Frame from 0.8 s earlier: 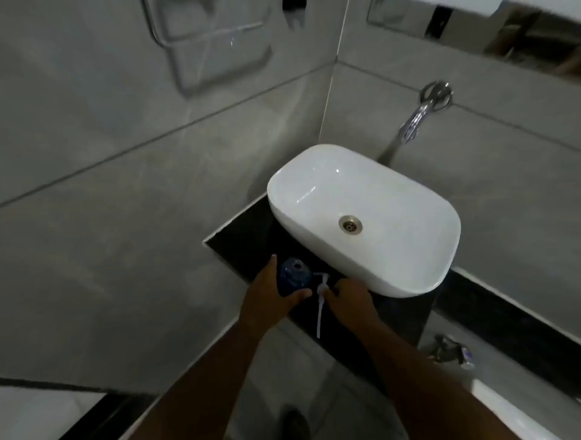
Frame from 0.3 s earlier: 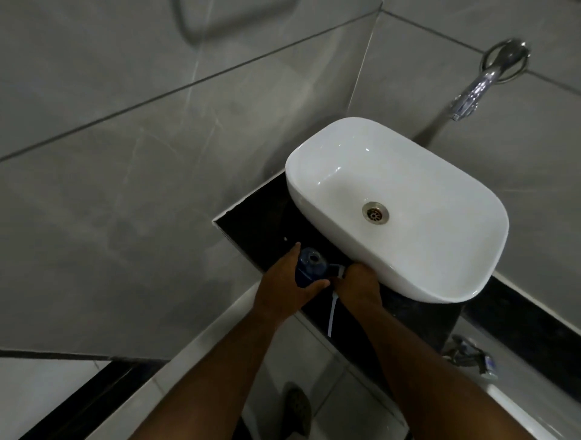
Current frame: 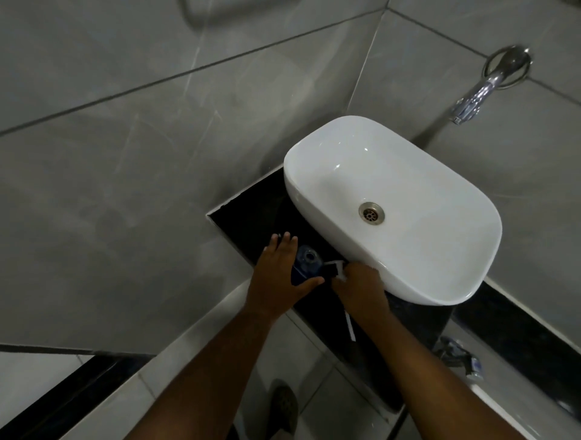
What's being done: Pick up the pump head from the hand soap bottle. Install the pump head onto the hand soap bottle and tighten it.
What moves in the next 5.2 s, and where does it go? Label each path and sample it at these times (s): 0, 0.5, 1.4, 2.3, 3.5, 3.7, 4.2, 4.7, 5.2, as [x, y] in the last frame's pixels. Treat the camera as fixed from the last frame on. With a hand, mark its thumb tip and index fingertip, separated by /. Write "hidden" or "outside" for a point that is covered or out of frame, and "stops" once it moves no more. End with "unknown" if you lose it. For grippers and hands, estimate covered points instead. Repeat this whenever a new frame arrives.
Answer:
white pump head with tube: [341, 278] [342, 209] [316, 252] [310, 253] [311, 246] [308, 251] stops
left hand: [323, 276]/[292, 236] [322, 277]/[292, 237] [323, 279]/[294, 228] [322, 279]/[296, 224] [322, 279]/[297, 222] [323, 280]/[298, 223] stops
right hand: [338, 279]/[349, 290] [341, 211]/[350, 199] [313, 265]/[309, 230] [303, 253]/[313, 253] [295, 255]/[319, 252] [303, 261]/[312, 256] [299, 262]/[316, 255] [307, 260]/[313, 259] [308, 264]/[314, 262]

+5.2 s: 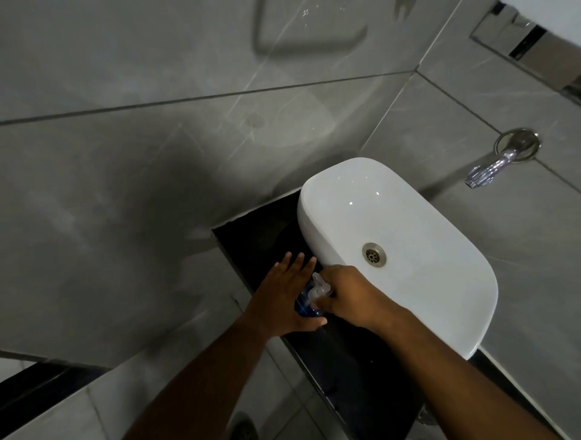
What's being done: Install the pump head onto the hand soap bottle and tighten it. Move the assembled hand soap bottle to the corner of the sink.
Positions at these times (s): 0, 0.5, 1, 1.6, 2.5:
white pump head with tube: [319, 289] [321, 288] [319, 291] [320, 295] [273, 229]
blue hand soap bottle: [307, 303] [309, 300] [308, 298] [312, 303] [261, 245]
left hand: [325, 319]/[312, 256] [322, 321]/[314, 263] [322, 321]/[316, 269] [324, 320]/[316, 267] [246, 258]/[251, 226]
right hand: [315, 301]/[322, 300] [308, 299]/[318, 296] [308, 304]/[320, 295] [329, 298]/[309, 280] [260, 255]/[267, 249]

